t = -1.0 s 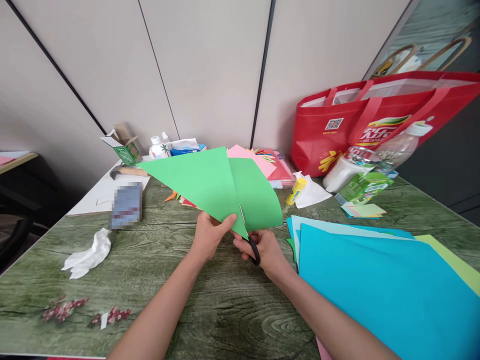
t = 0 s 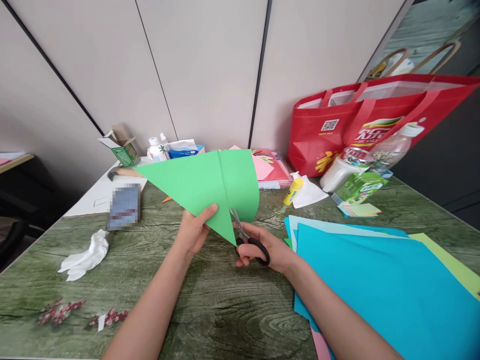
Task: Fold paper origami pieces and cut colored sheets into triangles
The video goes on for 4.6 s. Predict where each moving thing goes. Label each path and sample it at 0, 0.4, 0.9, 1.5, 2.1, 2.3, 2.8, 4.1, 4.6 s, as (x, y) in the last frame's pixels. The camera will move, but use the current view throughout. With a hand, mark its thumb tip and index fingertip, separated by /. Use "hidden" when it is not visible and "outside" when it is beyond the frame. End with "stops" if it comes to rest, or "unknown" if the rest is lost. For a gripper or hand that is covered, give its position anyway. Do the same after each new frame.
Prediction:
green folded paper triangle: (204, 185) (206, 183) (215, 189) (215, 191) (214, 191) (215, 191) (217, 190) (220, 194) (222, 194)
left hand: (218, 205)/(211, 189) (221, 206)/(210, 189) (231, 212)/(221, 197) (231, 212)/(221, 200) (231, 212)/(221, 201) (231, 212)/(220, 201) (224, 207)/(221, 201) (234, 213)/(225, 204) (230, 211)/(224, 201)
right hand: (239, 250)/(228, 229) (234, 255)/(230, 240) (231, 250)/(232, 233) (230, 248)/(235, 238) (229, 247)/(234, 239) (229, 247)/(235, 240) (230, 246)/(238, 241) (234, 240)/(236, 233) (234, 241)/(238, 236)

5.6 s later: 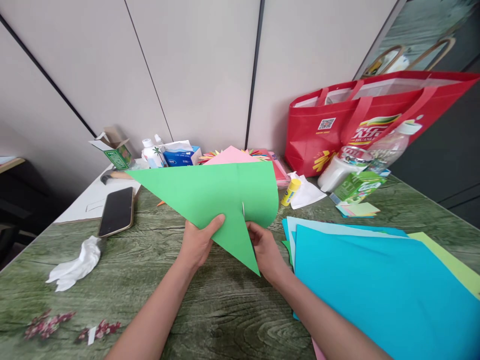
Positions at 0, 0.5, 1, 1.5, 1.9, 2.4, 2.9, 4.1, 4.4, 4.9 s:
green folded paper triangle: (215, 198) (215, 198) (222, 203) (223, 203) (223, 203) (225, 204) (229, 208) (231, 210) stops
black-handled scissors: (246, 220) (246, 222) (250, 221) (251, 223) (252, 225) (253, 224) (258, 225) (262, 228) stops
left hand: (226, 216)/(213, 198) (226, 217)/(212, 197) (230, 219)/(219, 201) (230, 220)/(219, 202) (230, 220)/(219, 202) (231, 222)/(221, 204) (235, 223)/(222, 204) (240, 226)/(228, 211) stops
right hand: (231, 243)/(232, 232) (231, 243)/(234, 235) (235, 237)/(237, 227) (235, 239)/(239, 227) (235, 239)/(238, 228) (236, 238)/(241, 227) (241, 232)/(243, 222) (244, 229)/(246, 219) stops

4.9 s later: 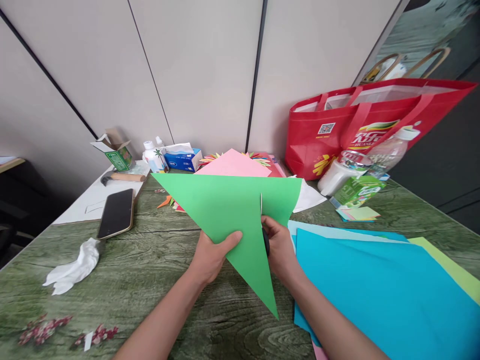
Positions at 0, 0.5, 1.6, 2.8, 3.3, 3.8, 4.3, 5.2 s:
green folded paper triangle: (234, 214) (234, 214) (231, 223) (232, 223) (232, 225) (236, 230) (236, 230) (212, 218)
left hand: (243, 231)/(230, 212) (244, 232)/(230, 214) (228, 218)/(222, 214) (228, 227)/(217, 209) (228, 226)/(218, 210) (228, 228)/(217, 210) (227, 227)/(217, 209) (196, 209)/(191, 203)
right hand: (247, 231)/(248, 223) (247, 232)/(249, 220) (245, 234)/(246, 220) (249, 230)/(250, 218) (250, 229)/(250, 222) (252, 228)/(255, 217) (253, 229)/(258, 221) (257, 226)/(259, 214)

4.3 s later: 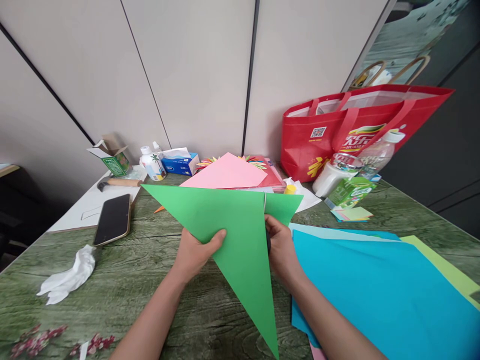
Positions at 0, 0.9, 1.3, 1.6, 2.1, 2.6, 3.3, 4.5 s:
green folded paper triangle: (233, 233) (210, 222) stops
black-handled scissors: (267, 228) (254, 231) (251, 234) (249, 238) (254, 230) (372, 231) (253, 175) (263, 235)
green rectangular paper strip: hidden (252, 219) (252, 219) (252, 219) (255, 227) (376, 237) (315, 231) (315, 231)
pink folded paper sheet: (227, 173) (227, 173) (227, 173) (227, 173) (227, 173) (227, 173) (227, 173) (219, 190)
left hand: (224, 230)/(214, 213) (193, 214)/(188, 207) (160, 222)/(155, 215) (147, 215)/(140, 212) (171, 223)/(170, 214) (153, 217)/(137, 208) (206, 225)/(201, 220) (221, 212)/(212, 195)
right hand: (249, 232)/(254, 224) (254, 229)/(255, 217) (254, 241)/(251, 224) (252, 245)/(250, 231) (269, 243)/(256, 225) (373, 238)/(366, 215) (251, 183)/(246, 179) (252, 231)/(259, 219)

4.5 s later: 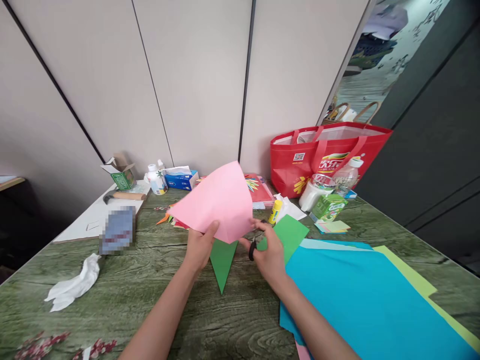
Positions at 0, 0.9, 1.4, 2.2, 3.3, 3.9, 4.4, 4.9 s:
black-handled scissors: (255, 241) (272, 233) (256, 239) (243, 259) stops
pink folded paper sheet: (219, 203) (226, 196) (200, 188) (217, 201) (220, 205) stops
left hand: (221, 221)/(213, 207) (233, 225)/(232, 223) (221, 220)/(215, 211) (231, 230)/(227, 228) (233, 234)/(223, 226) stops
right hand: (246, 238)/(252, 227) (257, 231)/(268, 227) (243, 241)/(251, 234) (232, 264)/(229, 254) (231, 265)/(230, 258) (230, 265)/(229, 257) (229, 265)/(229, 260) (229, 263)/(230, 261)

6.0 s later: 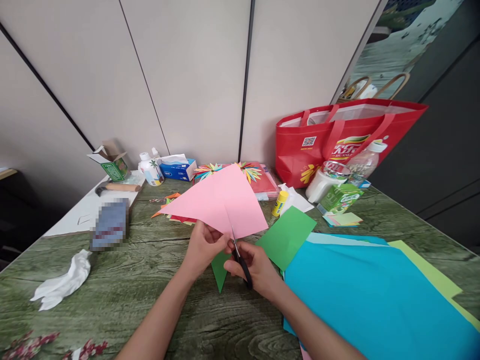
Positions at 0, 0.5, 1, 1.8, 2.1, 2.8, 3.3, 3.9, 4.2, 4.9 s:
pink folded paper sheet: (223, 201) (225, 204) (214, 197) (214, 198) stops
left hand: (235, 234)/(220, 226) (228, 226)/(221, 226) (228, 229)/(220, 225) (228, 230)/(218, 223) (228, 230)/(218, 222) (231, 233)/(221, 225) (234, 235)/(223, 229) (234, 235)/(223, 230) (233, 234)/(225, 231) (229, 233)/(225, 235)

